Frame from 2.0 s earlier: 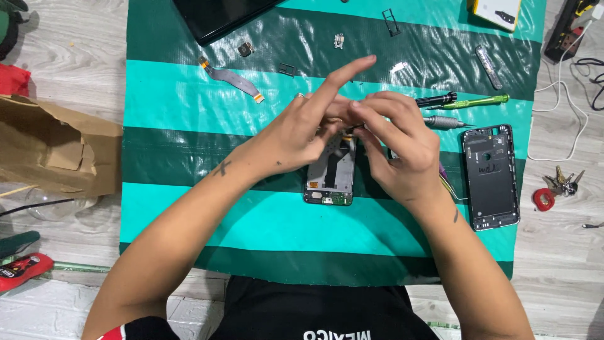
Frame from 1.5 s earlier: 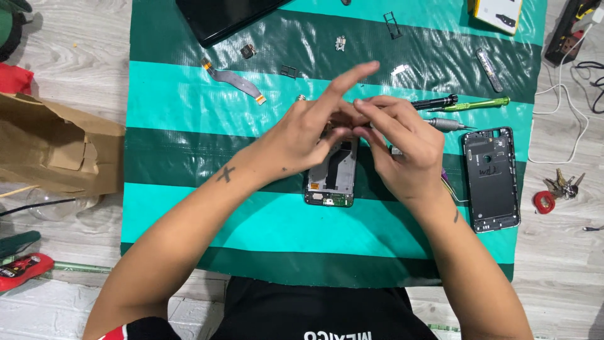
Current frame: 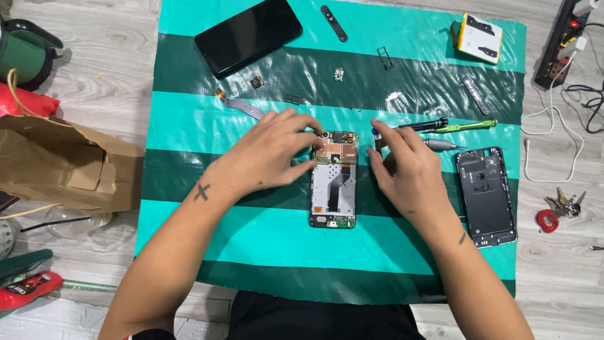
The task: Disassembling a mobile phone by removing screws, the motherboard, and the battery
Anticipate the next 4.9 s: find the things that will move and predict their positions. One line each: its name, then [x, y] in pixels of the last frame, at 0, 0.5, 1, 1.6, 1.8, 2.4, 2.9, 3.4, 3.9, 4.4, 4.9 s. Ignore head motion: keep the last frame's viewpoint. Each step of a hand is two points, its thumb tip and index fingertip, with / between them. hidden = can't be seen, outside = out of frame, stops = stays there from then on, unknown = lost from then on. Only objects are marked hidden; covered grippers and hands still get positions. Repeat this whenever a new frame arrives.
white phone battery with yellow edges: [479, 39] [479, 39] [479, 39] [479, 39] [479, 39] [479, 39] [479, 39] [476, 37] [376, 174] [365, 184] [362, 187]
flex ribbon cable with orange connectors: [244, 107] [244, 107] [244, 107] [249, 112] [252, 110] [265, 114] [245, 119] stops
left hand: [312, 165]/[315, 149] [266, 113]/[265, 99] [243, 95]/[239, 91] [255, 123]/[247, 115] [254, 123]/[256, 97] [258, 122]/[255, 115] [336, 200]/[346, 157] [338, 167]/[339, 135] [347, 175]/[362, 154] [354, 187]/[352, 179] [332, 147]/[335, 139]
right hand: [374, 149]/[373, 123] [372, 155]/[377, 135] [372, 152]/[377, 138] [371, 153]/[375, 138] [371, 152]/[374, 137] [375, 153]/[377, 138] [463, 96]/[508, 20] [455, 62]/[475, 4] [372, 181]/[379, 147] [357, 198]/[373, 155] [378, 219]/[377, 155]

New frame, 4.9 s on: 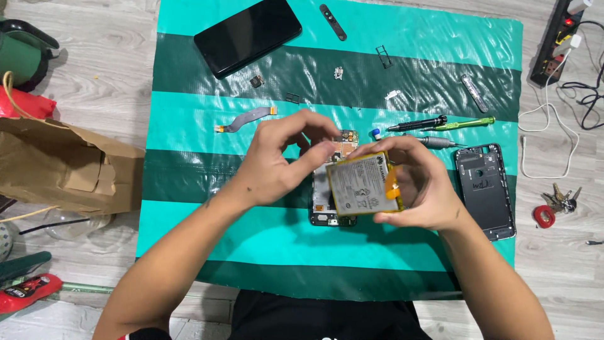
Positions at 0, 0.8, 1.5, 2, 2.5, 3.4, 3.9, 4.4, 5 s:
white phone battery with yellow edges: [363, 184] [363, 169] [386, 138] [350, 159] [338, 182] [331, 188] stops
left hand: [334, 145]/[336, 137] [343, 175]/[345, 155] [321, 143]/[315, 133] [326, 146]/[333, 145] [315, 175]/[309, 184] [306, 183]/[305, 181] [306, 184]/[305, 178] [308, 183]/[307, 176] [316, 184]/[311, 163]
right hand: [379, 216]/[378, 152] [385, 164]/[385, 148] [417, 131]/[416, 120] [374, 148]/[373, 137] [360, 170]/[353, 156] [352, 176]/[344, 163] [338, 171]/[327, 168] [339, 171]/[326, 167] [345, 164]/[340, 163]

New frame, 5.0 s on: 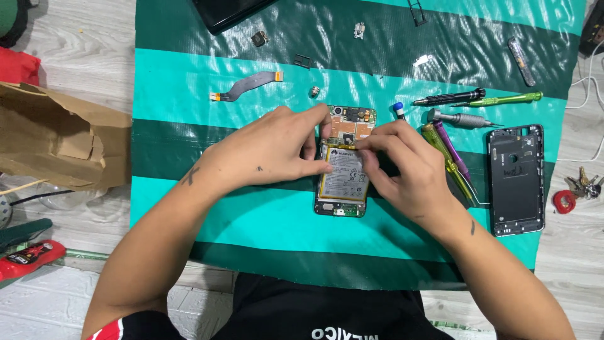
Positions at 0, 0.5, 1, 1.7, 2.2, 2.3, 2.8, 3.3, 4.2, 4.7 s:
white phone battery with yellow edges: [344, 173] [364, 169] [379, 166] [470, 138] [509, 11] [506, 10] [513, 12] stops
flex ribbon cable with orange connectors: [246, 84] [246, 84] [246, 84] [246, 84] [257, 82] [261, 82] [266, 79] [350, 171] [352, 161] [354, 153]
left hand: [328, 169]/[323, 143] [334, 155]/[345, 157] [347, 158]/[357, 137] [313, 80]/[310, 76] [256, 91]/[246, 78] [256, 89]/[246, 77] [272, 87]/[287, 79] [364, 157]/[377, 133] [365, 155]/[381, 101] [351, 122]/[353, 115]
right hand: [364, 146]/[358, 145] [378, 159]/[370, 116] [379, 172]/[379, 164] [503, 149]/[482, 151] [530, 5]/outside outside [444, 91]/[439, 74] [392, 144]/[390, 130] [387, 153]/[384, 136] [371, 166]/[361, 162]

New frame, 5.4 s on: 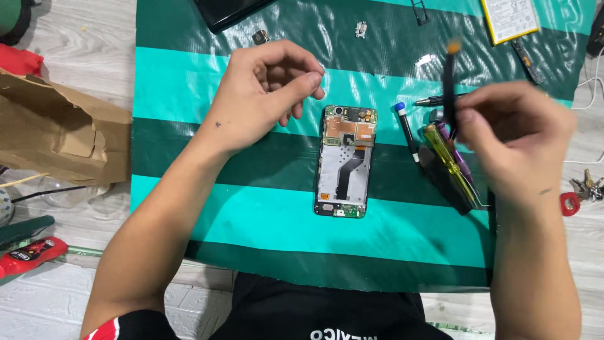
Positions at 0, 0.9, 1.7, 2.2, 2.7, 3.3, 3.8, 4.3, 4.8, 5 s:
flex ribbon cable with orange connectors: [449, 93] [376, 151] [369, 129] [375, 156] [369, 172] [361, 175] [349, 186] [346, 183] stops
left hand: [319, 79]/[319, 77] [363, 144]/[372, 137] [336, 118]/[337, 127] [352, 126]/[351, 131] [292, 79]/[285, 84] [300, 104]/[297, 106] [342, 169]/[350, 157] [340, 162]/[335, 166] stops
right hand: [462, 109]/[463, 103] [372, 173]/[376, 176] [403, 135]/[402, 135] [367, 177]/[375, 178] [358, 199]/[362, 196] [357, 195]/[369, 204] [352, 207]/[363, 211] [354, 206]/[361, 204] stops

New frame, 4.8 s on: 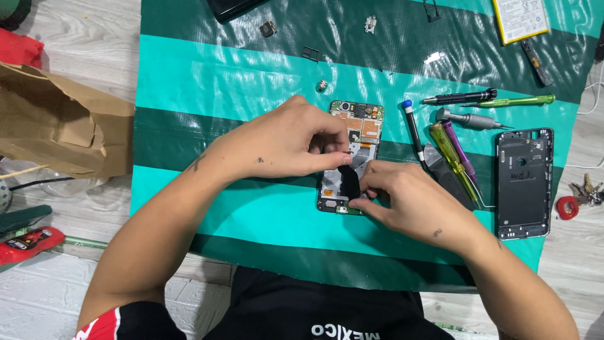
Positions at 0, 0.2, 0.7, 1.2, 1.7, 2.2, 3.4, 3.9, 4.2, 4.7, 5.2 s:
opened phone chassis with circuit board: [350, 158] [350, 158] [350, 158] [350, 158] [350, 158] [350, 158] [350, 169] [358, 161] [371, 154] [381, 155] [383, 157]
flex ribbon cable with orange connectors: [349, 178] [348, 177] [346, 175] [346, 174] [345, 171] [343, 168] [341, 177] [345, 173] [353, 169] [363, 176] [365, 177]
left hand: [342, 156]/[335, 162] [343, 154]/[337, 160] [339, 148]/[334, 154] [338, 149]/[333, 155] [337, 149]/[332, 153] [323, 126]/[330, 128] [329, 156]/[326, 107] [331, 149]/[338, 102] [339, 124]/[365, 74] [356, 151]/[379, 107] [348, 152]/[370, 130]
right hand: [358, 202]/[363, 200] [357, 201]/[363, 201] [357, 202]/[363, 199] [359, 203]/[365, 202] [358, 203]/[362, 195] [358, 205]/[362, 177] [372, 181]/[386, 188] [382, 171]/[382, 162] [397, 165]/[393, 135] [411, 170]/[415, 133] [411, 174]/[415, 138]

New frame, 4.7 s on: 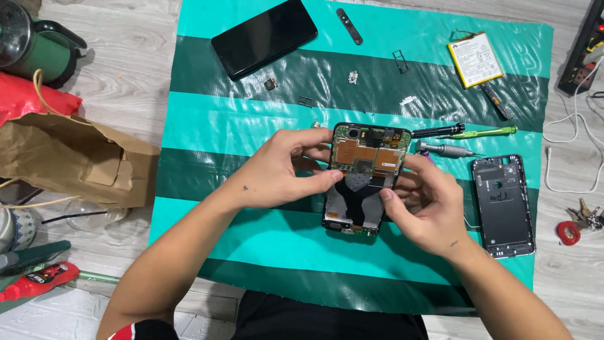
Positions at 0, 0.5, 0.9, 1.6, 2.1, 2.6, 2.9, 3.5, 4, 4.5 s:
opened phone chassis with circuit board: [361, 178] [363, 181] [364, 180] [364, 183] [361, 186] [359, 183] [358, 183] [332, 200] stops
flex ribbon cable with orange connectors: [350, 197] [352, 199] [352, 200] [350, 200] [349, 203] [348, 201] [349, 205] [327, 207] stops
small black camera module: [270, 84] [270, 84] [270, 84] [270, 84] [270, 84] [270, 84] [270, 84] [270, 84] [272, 84] [359, 175]
left hand: [339, 175]/[355, 140] [333, 177]/[349, 158] [341, 180]/[355, 160] [333, 178]/[348, 168] [338, 185]/[345, 176] [335, 178]/[337, 178] [333, 185]/[354, 134] [261, 88]/[266, 84] [265, 85]/[263, 84] [346, 174]/[357, 173]
right hand: [391, 192]/[392, 161] [391, 195]/[391, 165] [386, 193]/[390, 165] [385, 201]/[389, 181] [384, 202]/[388, 182] [381, 198]/[384, 176] [390, 196]/[388, 173] [347, 201]/[352, 181] [361, 192]/[360, 180] [376, 177]/[364, 163]

